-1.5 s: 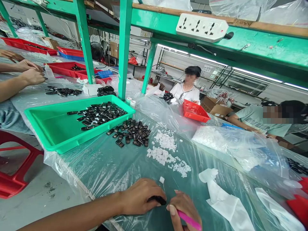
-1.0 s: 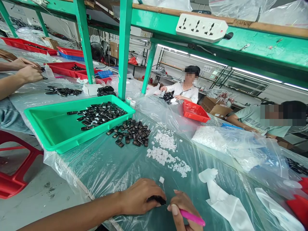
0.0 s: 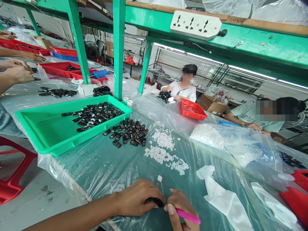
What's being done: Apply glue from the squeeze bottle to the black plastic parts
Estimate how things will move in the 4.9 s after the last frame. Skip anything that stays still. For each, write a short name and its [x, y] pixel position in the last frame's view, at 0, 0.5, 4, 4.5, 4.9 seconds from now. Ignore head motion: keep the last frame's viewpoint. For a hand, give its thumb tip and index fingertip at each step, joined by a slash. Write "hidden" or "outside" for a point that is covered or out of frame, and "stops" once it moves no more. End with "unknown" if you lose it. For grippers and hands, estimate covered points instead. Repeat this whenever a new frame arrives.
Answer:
black plastic shell: [155, 201] [156, 202] [155, 202] [155, 196] [162, 186]
left hand: [159, 204]/[166, 207] [159, 204]/[167, 207] [157, 208]/[165, 206] [157, 205]/[163, 201] [166, 194]/[172, 193]

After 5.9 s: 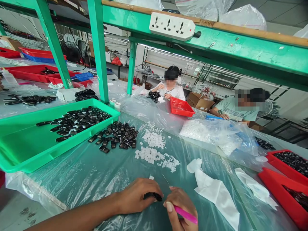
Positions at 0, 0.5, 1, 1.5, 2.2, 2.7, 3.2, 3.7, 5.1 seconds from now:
black plastic shell: [154, 196] [154, 197] [154, 198] [154, 198] [154, 198] [154, 198] [155, 199] [154, 198] [153, 173]
pink-handled needle tool: [183, 213] [181, 209] [180, 208] [178, 215] [179, 208] [177, 217] [182, 210] [184, 208] [211, 185]
left hand: [156, 198]/[166, 202] [156, 200]/[166, 203] [157, 200]/[166, 203] [158, 201]/[166, 203] [157, 201]/[166, 204] [158, 201]/[165, 203] [158, 203]/[166, 204] [159, 204]/[166, 203] [153, 167]/[159, 171]
right hand: [169, 202]/[165, 210] [167, 200]/[163, 209] [167, 200]/[163, 208] [166, 202]/[165, 213] [167, 199]/[164, 211] [166, 203]/[165, 212] [168, 201]/[166, 211] [171, 199]/[167, 210] [206, 180]/[204, 182]

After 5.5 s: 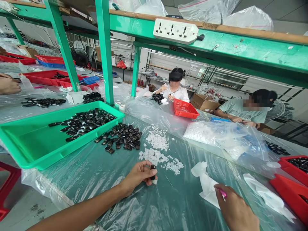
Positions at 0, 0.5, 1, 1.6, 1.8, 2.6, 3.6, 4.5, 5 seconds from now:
black plastic shell: [153, 172] [154, 170] [153, 168] [153, 168] [153, 167] [153, 168] [155, 184] [155, 183] [154, 186]
pink-handled needle tool: [223, 193] [222, 194] [207, 196] [204, 190] stops
small white plastic insert: [155, 182] [155, 182] [155, 182] [155, 182] [155, 182] [156, 182] [161, 182] [160, 182] [160, 185]
left hand: [157, 169]/[155, 171] [152, 161]/[156, 174] [151, 160]/[154, 172] [151, 160]/[156, 169] [151, 161]/[155, 169] [154, 166]/[157, 165] [161, 186]/[164, 189] [161, 186]/[162, 184] [161, 190]/[162, 187]
right hand: [219, 188]/[215, 188] [218, 188]/[214, 188] [220, 195]/[210, 185] [162, 182]/[160, 182] [156, 181]/[156, 181] [159, 184]/[159, 184] [165, 184]/[165, 184] [202, 174]/[210, 166] [195, 167]/[201, 164]

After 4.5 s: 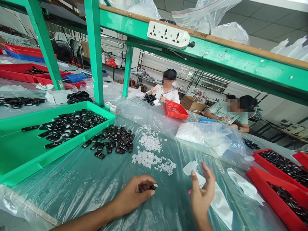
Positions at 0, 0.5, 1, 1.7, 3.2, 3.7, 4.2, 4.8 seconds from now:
translucent glue squeeze bottle: [190, 168] [193, 170] [178, 179] [172, 182] [174, 188] [173, 188] [172, 192] [174, 189]
right hand: [194, 173]/[201, 165] [188, 167]/[193, 164] [182, 175]/[176, 179] [179, 175]/[169, 176] [173, 187]/[174, 180] [173, 187]/[173, 181] [172, 193]/[172, 185] [174, 189]/[174, 182]

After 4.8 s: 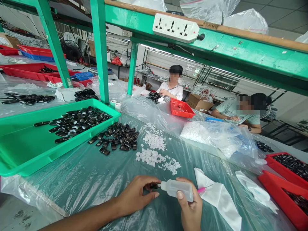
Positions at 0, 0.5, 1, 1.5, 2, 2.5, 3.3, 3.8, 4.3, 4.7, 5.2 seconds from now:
left hand: [160, 192]/[165, 186] [160, 192]/[164, 184] [160, 190]/[164, 183] [160, 191]/[165, 183] [159, 193]/[161, 187] [160, 193]/[159, 188] [159, 195]/[156, 188] [159, 194]/[158, 187] stops
right hand: [179, 189]/[179, 182] [178, 188]/[178, 181] [180, 187]/[177, 181] [178, 187]/[178, 182] [177, 190]/[177, 183] [175, 193]/[176, 185] stops

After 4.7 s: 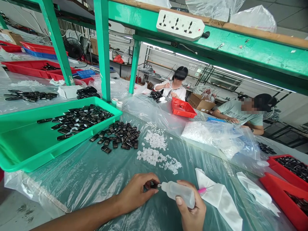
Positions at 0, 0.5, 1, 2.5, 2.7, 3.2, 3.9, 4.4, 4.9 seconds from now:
translucent glue squeeze bottle: [180, 193] [179, 192] [178, 193] [179, 196] [179, 195] [180, 192] [178, 195] [183, 185] [186, 179]
right hand: [178, 194]/[179, 185] [177, 193]/[178, 184] [176, 195]/[177, 184] [177, 199]/[179, 189] [179, 195]/[179, 186] [181, 192]/[180, 184] [175, 196]/[178, 187] [189, 183]/[182, 177] [195, 178]/[186, 173]

